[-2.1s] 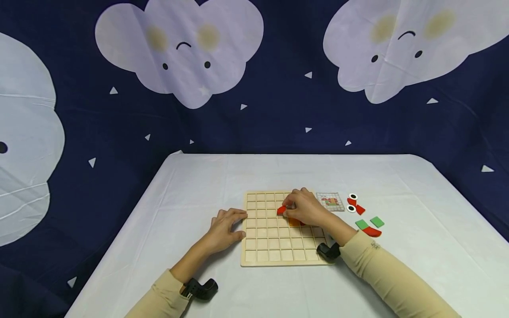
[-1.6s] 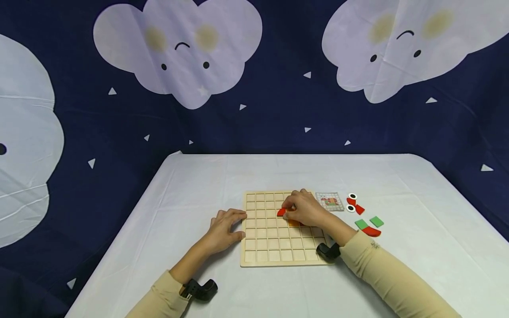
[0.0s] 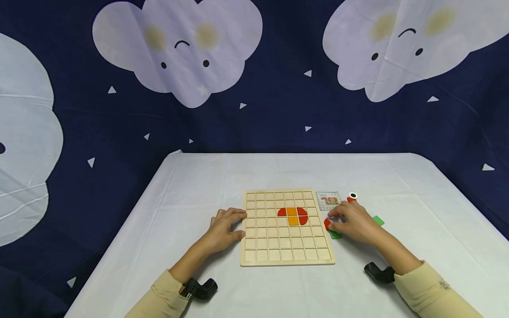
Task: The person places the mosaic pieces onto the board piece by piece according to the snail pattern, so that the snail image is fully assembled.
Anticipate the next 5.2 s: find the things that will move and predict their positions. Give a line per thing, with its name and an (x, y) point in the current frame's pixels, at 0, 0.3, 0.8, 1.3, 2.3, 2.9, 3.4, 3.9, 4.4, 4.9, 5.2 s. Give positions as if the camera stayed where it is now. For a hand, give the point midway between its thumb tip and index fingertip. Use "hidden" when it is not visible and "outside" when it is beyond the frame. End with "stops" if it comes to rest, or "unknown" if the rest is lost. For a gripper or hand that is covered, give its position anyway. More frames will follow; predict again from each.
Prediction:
red quarter-circle tile: (328, 223) (328, 224) (329, 225) (329, 225) (313, 217) (285, 216) (283, 219) stops
right hand: (330, 222) (329, 227) (329, 228) (333, 227) (318, 219) (288, 220) (285, 222) (285, 222) (313, 217) (337, 229) (341, 236)

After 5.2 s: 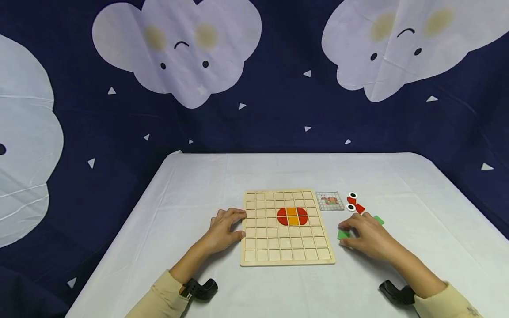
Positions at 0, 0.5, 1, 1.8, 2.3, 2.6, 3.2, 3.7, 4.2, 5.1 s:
green square tile: (343, 235) (344, 236) (338, 233) (298, 228) stops
red quarter-circle tile: (368, 230) (368, 230) (368, 230) (368, 230) (368, 230) (368, 230) (368, 230) (368, 230) (368, 230) (357, 234)
right hand: (341, 236) (344, 238) (339, 234) (299, 230) (295, 232) (295, 233) (296, 233) (334, 225) (370, 232) (357, 237)

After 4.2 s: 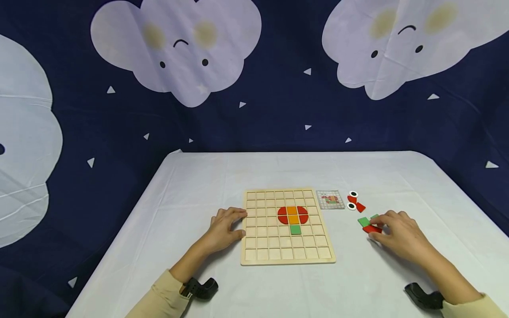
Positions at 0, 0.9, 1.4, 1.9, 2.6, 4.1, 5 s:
red quarter-circle tile: (368, 229) (358, 233) (358, 233) (351, 233) (330, 225) (306, 229) (307, 230)
right hand: (370, 231) (357, 235) (365, 240) (352, 236) (329, 227) (306, 232) (348, 222)

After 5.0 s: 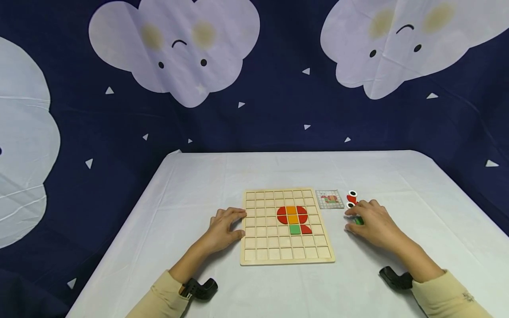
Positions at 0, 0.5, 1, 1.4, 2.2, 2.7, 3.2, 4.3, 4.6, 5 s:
green square tile: (359, 221) (361, 222) (360, 223) (343, 220) (285, 228) stops
right hand: (346, 221) (359, 224) (360, 226) (343, 222) (284, 230) (282, 232) (282, 233) (345, 224) (367, 229) (372, 234)

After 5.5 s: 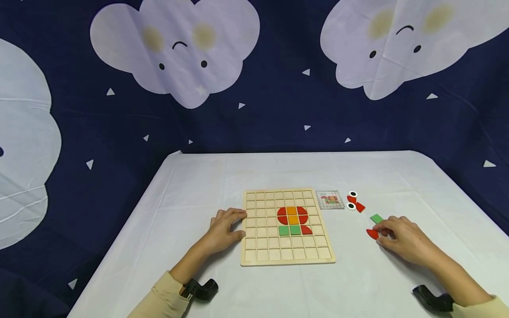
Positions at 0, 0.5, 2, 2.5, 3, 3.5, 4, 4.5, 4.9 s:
red quarter-circle tile: (373, 233) (353, 226) (273, 230) stops
green square tile: (377, 218) (377, 218) (377, 218) (377, 218) (377, 218) (377, 219) (378, 220) (375, 222) (345, 219)
right hand: (376, 237) (356, 230) (275, 233) (276, 232) (314, 217) (359, 215) (379, 220) (374, 223) (345, 219)

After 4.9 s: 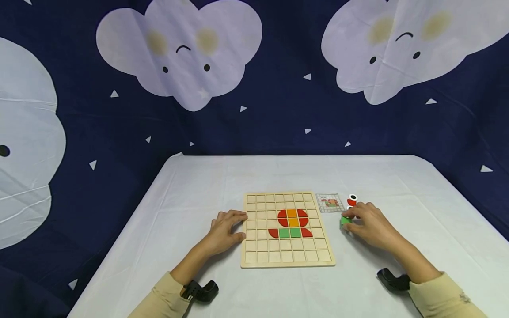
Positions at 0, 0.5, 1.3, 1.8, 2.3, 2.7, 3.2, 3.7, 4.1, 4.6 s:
green square tile: (345, 222) (293, 221) (272, 221) stops
right hand: (345, 222) (292, 222) (270, 222) (270, 224) (274, 221) (310, 209) (347, 215) (360, 220) (368, 213) (364, 205)

